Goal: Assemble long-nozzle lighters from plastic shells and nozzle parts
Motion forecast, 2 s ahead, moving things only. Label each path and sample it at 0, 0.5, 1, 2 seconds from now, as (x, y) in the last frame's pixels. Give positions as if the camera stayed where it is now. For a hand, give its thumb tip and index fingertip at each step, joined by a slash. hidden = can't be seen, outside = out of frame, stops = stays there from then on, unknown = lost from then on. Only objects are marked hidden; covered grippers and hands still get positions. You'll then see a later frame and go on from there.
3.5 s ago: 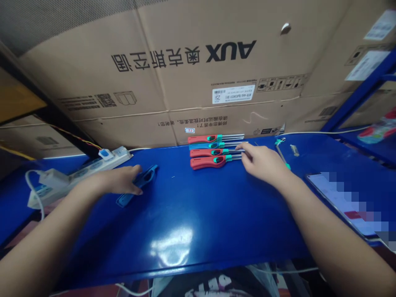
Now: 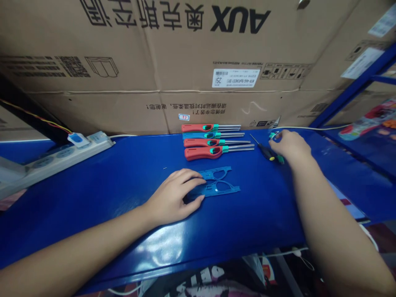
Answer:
metal lighter nozzle with wire: (277, 146) (287, 129) (223, 143) (196, 190)
left hand: (202, 196)/(208, 185) (195, 202)/(198, 195) (186, 188)/(188, 173) (194, 194)/(199, 188)
right hand: (269, 144)/(274, 141) (281, 134)/(285, 135) (235, 149)/(235, 150) (210, 192)/(204, 190)

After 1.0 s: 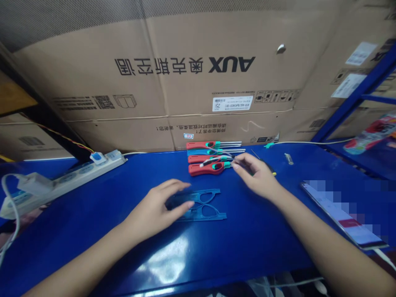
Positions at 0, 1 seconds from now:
metal lighter nozzle with wire: (223, 160) (195, 204)
left hand: (189, 203)/(191, 189) (196, 209)/(201, 204)
right hand: (234, 166)/(234, 166) (211, 208)/(206, 205)

